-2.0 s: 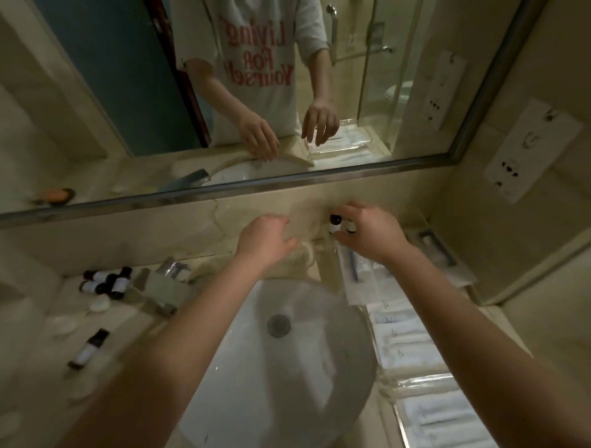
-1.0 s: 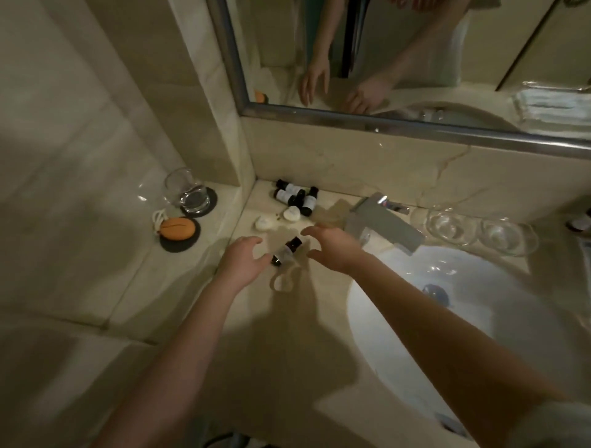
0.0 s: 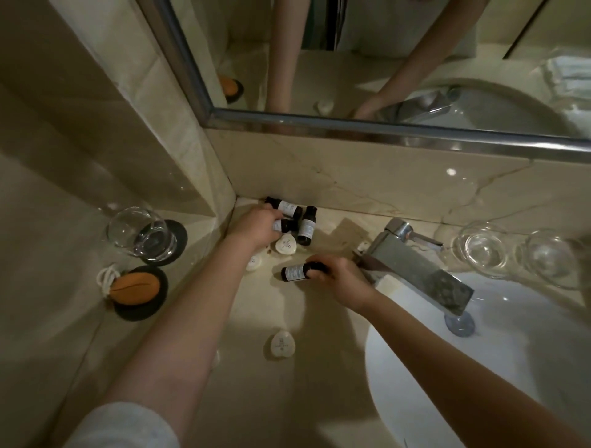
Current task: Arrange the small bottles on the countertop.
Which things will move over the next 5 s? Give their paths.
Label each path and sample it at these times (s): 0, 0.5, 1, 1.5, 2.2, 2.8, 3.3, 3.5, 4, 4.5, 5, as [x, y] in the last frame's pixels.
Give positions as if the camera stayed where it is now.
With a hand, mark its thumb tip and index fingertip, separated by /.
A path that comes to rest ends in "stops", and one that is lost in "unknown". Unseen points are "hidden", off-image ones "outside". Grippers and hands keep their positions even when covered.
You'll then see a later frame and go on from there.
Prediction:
small dark bottle with white label: [301, 272] [315, 294] [552, 389] outside outside outside stops
small dark bottle with white label: [284, 225] [281, 240] [478, 332] outside outside outside outside outside outside outside outside
left hand: [281, 232]/[282, 217] [290, 254]/[281, 241] [497, 342]/[492, 341] outside outside outside outside outside outside outside outside
right hand: [308, 272]/[305, 266] [327, 294]/[328, 284] [578, 387]/outside outside outside outside outside outside outside outside outside

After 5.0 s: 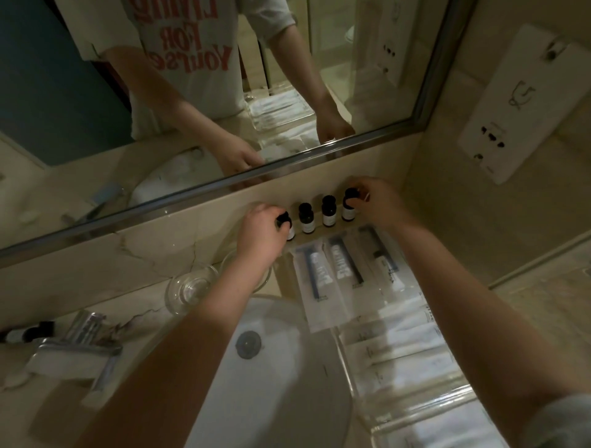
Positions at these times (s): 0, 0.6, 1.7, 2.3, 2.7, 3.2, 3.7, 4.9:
small dark bottle with white label: [44, 334] [44, 334] [44, 334] [41, 339] [68, 334] [57, 336] outside [294, 364]
small dark bottle with white label: [16, 335] [16, 335] [16, 335] [16, 335] [16, 335] [10, 342] outside [227, 354]
left hand: [285, 222]/[283, 210] [277, 241]/[268, 219] outside outside [1, 348]/[4, 330] [6, 353]/[3, 352] outside [207, 344]/[201, 343]
right hand: [349, 199]/[347, 183] [334, 230]/[336, 203] outside/[6, 442] outside/[27, 336] [32, 344]/[61, 327] [25, 341]/[39, 333] outside [272, 353]/[266, 351]

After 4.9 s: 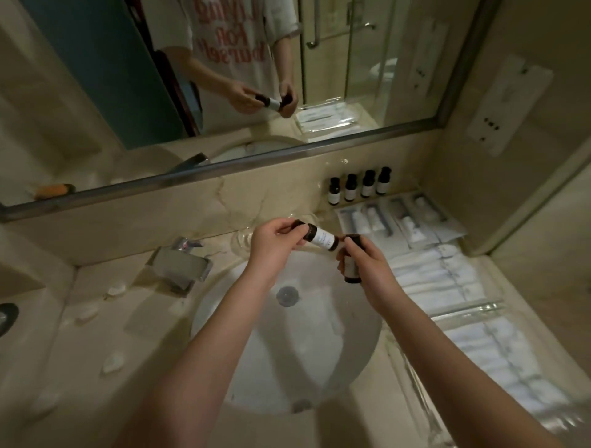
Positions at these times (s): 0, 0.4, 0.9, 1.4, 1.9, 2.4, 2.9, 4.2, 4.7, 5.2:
small dark bottle with white label: [352, 259] [399, 215] [405, 193] [399, 179] stops
small dark bottle with white label: [317, 236] [360, 208] [371, 186] [362, 186] [363, 184] [363, 184] [368, 183] [414, 176] stops
left hand: [304, 228]/[304, 223] [357, 197]/[353, 187] [369, 176]/[365, 168] [360, 178]/[358, 169] [362, 176]/[360, 167] [361, 177]/[360, 168] [367, 172]/[366, 164] [348, 186]/[341, 172] [350, 185]/[341, 171] [335, 222]/[323, 207]
right hand: [344, 240]/[336, 243] [396, 204]/[396, 205] [407, 183]/[408, 180] [400, 171]/[398, 167] [400, 173]/[399, 167] [403, 172]/[398, 164] [398, 174]/[398, 166] [410, 183]/[413, 179] [412, 183]/[421, 173] [382, 221]/[385, 208]

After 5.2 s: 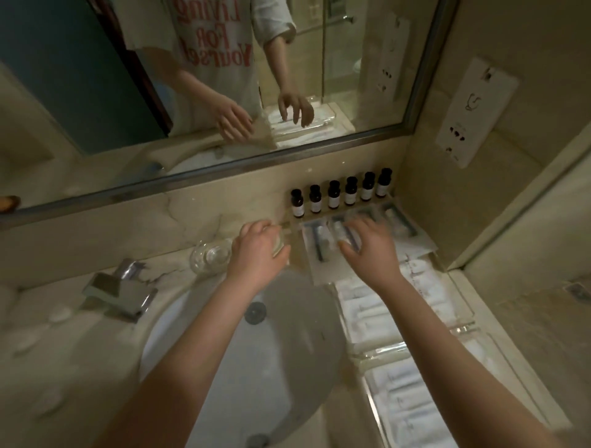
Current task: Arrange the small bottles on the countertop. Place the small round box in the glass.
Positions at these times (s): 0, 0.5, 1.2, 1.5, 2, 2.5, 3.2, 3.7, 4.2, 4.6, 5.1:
small round white box: [48, 402] [48, 402] [48, 402] [65, 410] [88, 397] [189, 339] [226, 255] [229, 260] [226, 258] [256, 242] [254, 241]
small round white box: hidden [45, 402] [45, 402] [40, 404] [44, 393] [181, 341] [257, 239] [255, 240] [256, 240] [268, 234] [268, 234]
left hand: [287, 244]/[278, 226] [153, 343]/[147, 324] outside outside [6, 436]/outside [145, 368]/[133, 359] [216, 249]/[208, 252] [218, 245]/[215, 246] [219, 258]/[214, 247] [250, 241]/[249, 231] [253, 244]/[252, 230]
right hand: [341, 241]/[345, 226] [196, 338]/[200, 318] [34, 421]/[40, 387] [36, 424]/[39, 389] [30, 412]/[40, 388] [167, 349]/[176, 343] [256, 240]/[262, 235] [255, 235]/[262, 233] [253, 244]/[255, 233] [273, 239]/[271, 226] [271, 239]/[270, 227]

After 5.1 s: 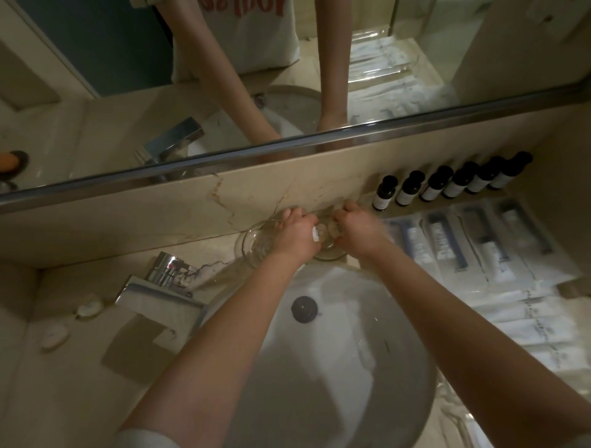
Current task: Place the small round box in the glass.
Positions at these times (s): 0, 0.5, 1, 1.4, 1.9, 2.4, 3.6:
small round white box: [336, 228] [327, 244] [327, 244] [327, 244] [327, 244] hidden hidden
small round white box: [54, 336] [54, 336] [54, 336] [54, 336] [54, 336] [56, 326] [239, 245]
small round white box: [89, 308] [89, 308] [89, 308] [89, 308] [89, 308] [88, 305] [283, 244]
left hand: [318, 242]/[315, 221] [312, 240]/[298, 214] [226, 315]/[213, 279] [77, 408]/[63, 377] [21, 371]/[8, 357] [59, 333]/[46, 321] [238, 256]/[238, 237]
right hand: [341, 236]/[338, 218] [334, 238]/[335, 212] [283, 313]/[283, 274] [115, 415]/[116, 379] [64, 357]/[67, 321] [86, 309]/[88, 293] [273, 255]/[283, 236]

